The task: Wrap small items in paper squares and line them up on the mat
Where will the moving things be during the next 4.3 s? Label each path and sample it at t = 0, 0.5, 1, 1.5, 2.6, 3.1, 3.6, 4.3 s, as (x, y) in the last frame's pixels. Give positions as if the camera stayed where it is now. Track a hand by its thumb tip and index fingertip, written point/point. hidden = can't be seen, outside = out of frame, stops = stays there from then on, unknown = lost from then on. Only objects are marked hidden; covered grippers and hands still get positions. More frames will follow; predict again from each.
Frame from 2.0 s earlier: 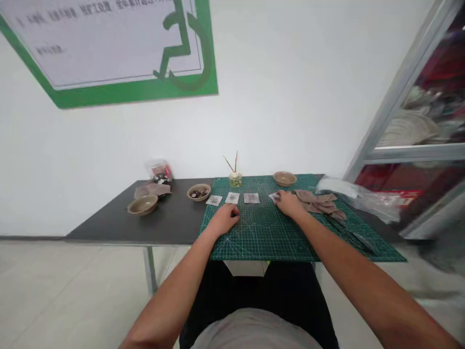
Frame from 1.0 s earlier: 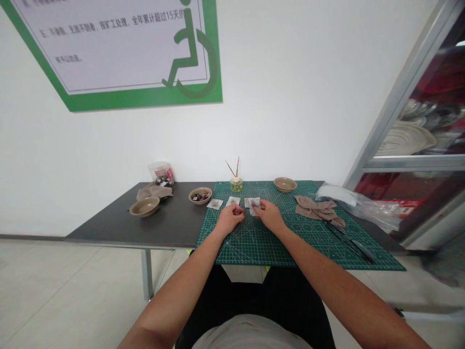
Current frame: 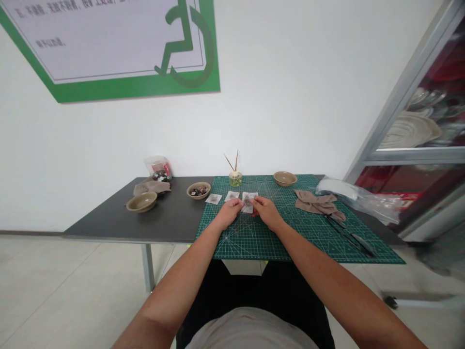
small white paper square: (248, 204) (259, 201) (247, 204) hidden hidden hidden hidden hidden
left hand: (245, 203)/(241, 210) (239, 203)/(242, 200) (245, 208)/(242, 204) stops
right hand: (250, 200)/(251, 206) (256, 199)/(256, 197) (249, 206)/(242, 202) stops

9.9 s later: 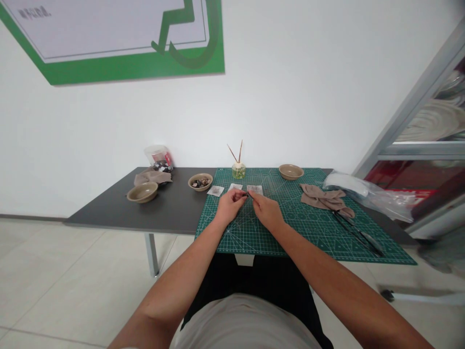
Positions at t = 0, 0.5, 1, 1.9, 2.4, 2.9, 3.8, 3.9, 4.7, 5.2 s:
left hand: (246, 198)/(246, 195) (245, 197)/(243, 194) (246, 199)/(248, 198) (248, 200)/(246, 200) (248, 200)/(245, 201) (248, 199)/(245, 195) (250, 206)/(246, 199) stops
right hand: (255, 200)/(247, 191) (254, 198)/(247, 193) (250, 200)/(247, 198) (250, 201)/(248, 200) (250, 202)/(249, 200) (256, 195)/(256, 194) (250, 201)/(250, 198) stops

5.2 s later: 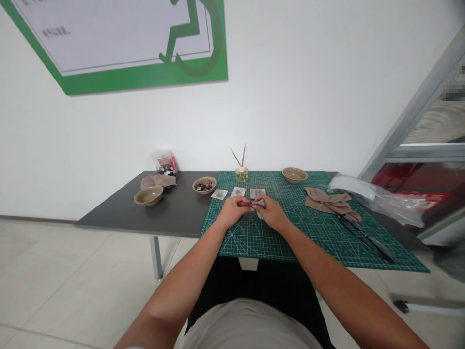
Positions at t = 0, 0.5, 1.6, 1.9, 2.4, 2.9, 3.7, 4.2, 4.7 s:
left hand: (255, 211)/(251, 204) (255, 210)/(251, 205) (252, 201)/(249, 203) stops
right hand: (254, 205)/(254, 203) (254, 205)/(255, 203) (258, 203)/(253, 203) (255, 205)/(251, 204) (255, 204)/(253, 204) (256, 203)/(253, 200) (255, 207)/(246, 196) (258, 202)/(253, 195) (257, 206)/(247, 195)

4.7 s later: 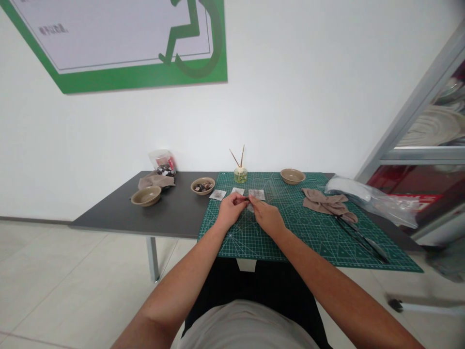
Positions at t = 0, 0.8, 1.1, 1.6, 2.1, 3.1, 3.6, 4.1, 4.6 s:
small dark bead: (246, 199) (247, 199) (247, 199) (246, 200) (245, 200) (254, 206) (252, 212) (253, 211) (253, 208)
left hand: (248, 203)/(245, 201) (248, 202)/(244, 200) (248, 201)/(247, 196) (249, 205)/(247, 204) (251, 203)/(246, 203) (250, 211)/(254, 211) (251, 218)/(252, 210) stops
right hand: (255, 206)/(245, 195) (254, 206)/(248, 194) (257, 202)/(252, 194) (253, 208)/(245, 198) (253, 207)/(245, 198) (254, 209)/(251, 205) (253, 215)/(251, 215) (252, 215)/(251, 215) (253, 211)/(251, 206)

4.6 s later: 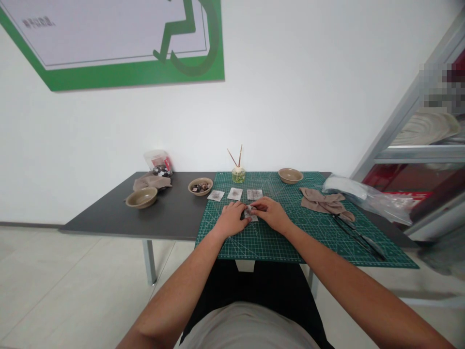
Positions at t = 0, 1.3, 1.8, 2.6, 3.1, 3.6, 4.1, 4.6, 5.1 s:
right hand: (252, 211)/(250, 207) (252, 215)/(250, 218) (251, 217)/(248, 219) (250, 215)/(248, 217) (252, 216)/(253, 218) (250, 216)/(252, 218) (251, 217)/(253, 218) (250, 216)/(253, 218) (249, 216)/(249, 218)

